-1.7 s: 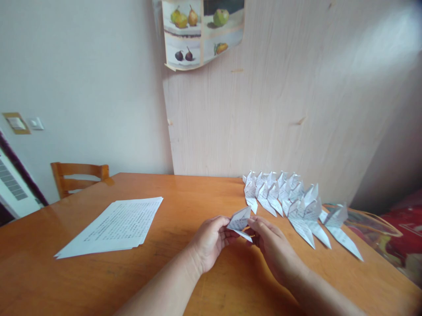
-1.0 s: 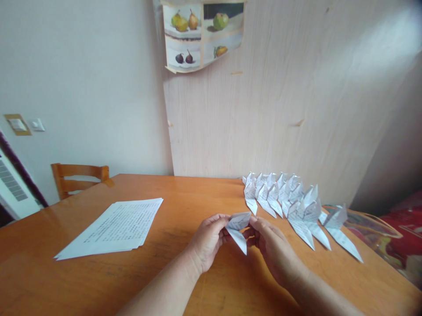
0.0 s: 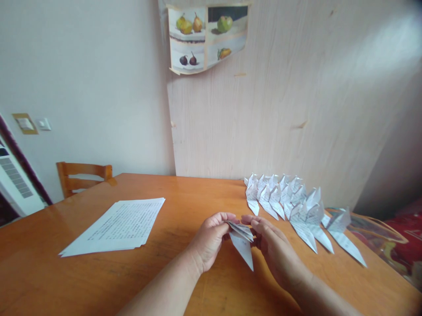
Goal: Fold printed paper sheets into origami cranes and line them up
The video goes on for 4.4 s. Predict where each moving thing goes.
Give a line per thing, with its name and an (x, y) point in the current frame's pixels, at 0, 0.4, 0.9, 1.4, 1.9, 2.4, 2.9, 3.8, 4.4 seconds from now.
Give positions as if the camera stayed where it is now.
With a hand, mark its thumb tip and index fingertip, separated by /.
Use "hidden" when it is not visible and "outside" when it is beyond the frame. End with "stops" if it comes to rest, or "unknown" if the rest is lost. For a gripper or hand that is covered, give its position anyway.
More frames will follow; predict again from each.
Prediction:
printed paper origami crane: (241, 239) (238, 240) (234, 237) (234, 240) (235, 241) (236, 243) (243, 239) (241, 241) (238, 249)
left hand: (236, 225)/(237, 220) (235, 225)/(234, 219) (230, 224)/(230, 215) (232, 226)/(232, 218) (233, 225)/(233, 219) (234, 228)/(234, 221) (241, 237)/(240, 223) (233, 237)/(238, 234) (235, 242)/(236, 248)
right hand: (254, 222)/(243, 221) (248, 231)/(240, 222) (245, 240)/(237, 221) (245, 242)/(236, 225) (245, 241)/(236, 226) (245, 236)/(237, 227) (247, 223)/(245, 231) (247, 227)/(245, 226) (253, 251)/(241, 242)

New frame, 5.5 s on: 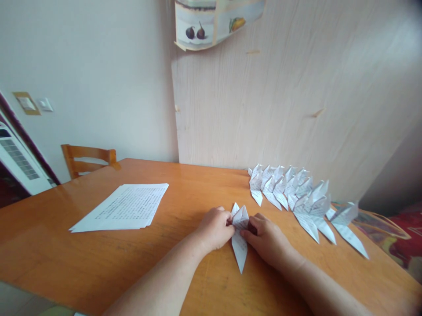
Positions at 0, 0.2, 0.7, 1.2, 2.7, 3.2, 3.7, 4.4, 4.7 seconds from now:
left hand: (231, 229)/(231, 231) (231, 228)/(232, 231) (231, 227)/(231, 231) (232, 229)/(232, 230) (240, 215)/(241, 218) (241, 220)/(240, 224) (238, 221)/(234, 228) stops
right hand: (244, 231)/(250, 235) (244, 232)/(251, 236) (245, 227)/(249, 234) (245, 230)/(251, 235) (248, 219)/(245, 225) (248, 219)/(244, 223) (249, 225)/(246, 230) (249, 223)/(248, 229) (249, 223)/(249, 231)

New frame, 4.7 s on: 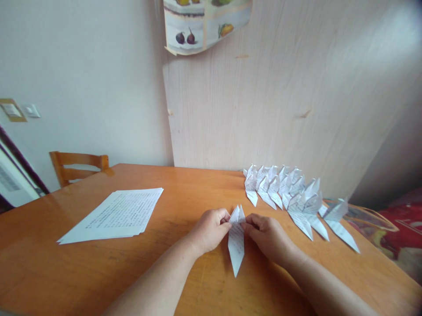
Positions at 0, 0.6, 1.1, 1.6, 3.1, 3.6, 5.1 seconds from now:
printed paper origami crane: (236, 239) (234, 237) (234, 235) (234, 235) (233, 243) (231, 245) (230, 247)
left hand: (232, 226)/(231, 228) (230, 225)/(228, 227) (229, 224)/(227, 227) (231, 225)/(228, 228) (234, 223)/(235, 220) (237, 214)/(235, 220) (231, 214)/(233, 215)
right hand: (244, 225)/(245, 232) (244, 225)/(246, 235) (243, 224)/(247, 234) (244, 227)/(246, 234) (240, 230)/(242, 237) (238, 232)/(242, 240) (237, 234)/(241, 242)

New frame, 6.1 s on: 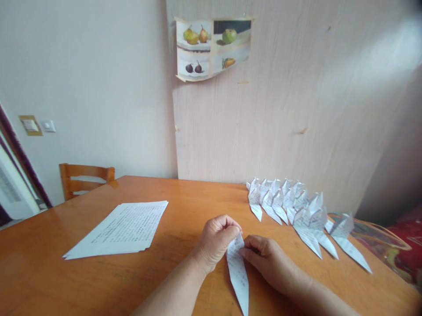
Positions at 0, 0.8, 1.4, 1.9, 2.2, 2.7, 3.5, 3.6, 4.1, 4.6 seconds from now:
left hand: (239, 230)/(240, 233) (234, 218)/(239, 225) (236, 221)/(234, 228) (240, 238)/(240, 235) (241, 237)/(243, 237) (249, 244)/(248, 245) (249, 247)/(248, 244) (248, 247)/(248, 244) (247, 249)/(247, 246) (252, 247)/(248, 248)
right hand: (243, 251)/(246, 259) (244, 251)/(247, 261) (243, 249)/(247, 258) (244, 245)/(245, 253) (250, 234)/(247, 241) (254, 236)/(250, 231) (253, 238)/(252, 240) (253, 238)/(252, 241) (253, 240)/(254, 243) (256, 240)/(256, 243)

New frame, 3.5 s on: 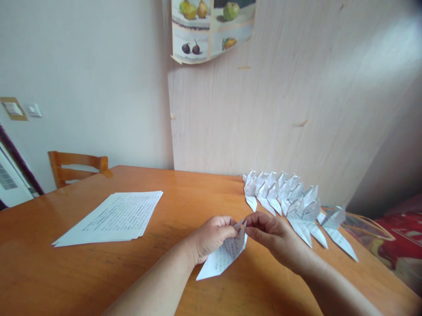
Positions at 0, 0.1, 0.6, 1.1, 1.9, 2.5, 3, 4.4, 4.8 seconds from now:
printed paper origami crane: (226, 253) (226, 252) (227, 254) (226, 254) (226, 256) (230, 254) (232, 258) (237, 253) (238, 253)
left hand: (241, 236)/(241, 234) (241, 236)/(241, 233) (240, 238)/(240, 236) (245, 236)/(241, 238) (246, 237)/(241, 239) (247, 229)/(241, 234) (252, 233)/(244, 236) (242, 227)/(241, 227) (239, 226)/(239, 226)
right hand: (246, 228)/(245, 230) (246, 228)/(245, 231) (246, 230)/(247, 233) (249, 230)/(249, 233) (251, 231)/(249, 233) (247, 228)/(248, 232) (247, 227)/(249, 233) (247, 226)/(245, 231) (243, 232)/(247, 240)

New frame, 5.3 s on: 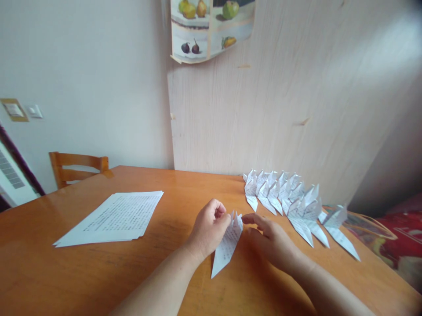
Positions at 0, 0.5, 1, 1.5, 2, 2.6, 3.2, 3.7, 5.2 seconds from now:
printed paper origami crane: (228, 241) (238, 232) (240, 232) (235, 233) (229, 247) (229, 250) (231, 251) (232, 251) (243, 252)
left hand: (228, 217)/(225, 216) (251, 244)/(230, 238) (247, 250)/(234, 233) (221, 234)/(226, 234) (231, 230)/(232, 228) (237, 233)/(242, 234) (240, 234)/(245, 236) (242, 233)/(245, 235) (242, 225)/(242, 227)
right hand: (253, 231)/(241, 222) (254, 241)/(246, 239) (253, 236)/(243, 234) (250, 240)/(242, 238) (242, 251)/(235, 255) (247, 225)/(247, 231) (245, 228)/(244, 233) (246, 227)/(244, 232) (246, 226)/(246, 229)

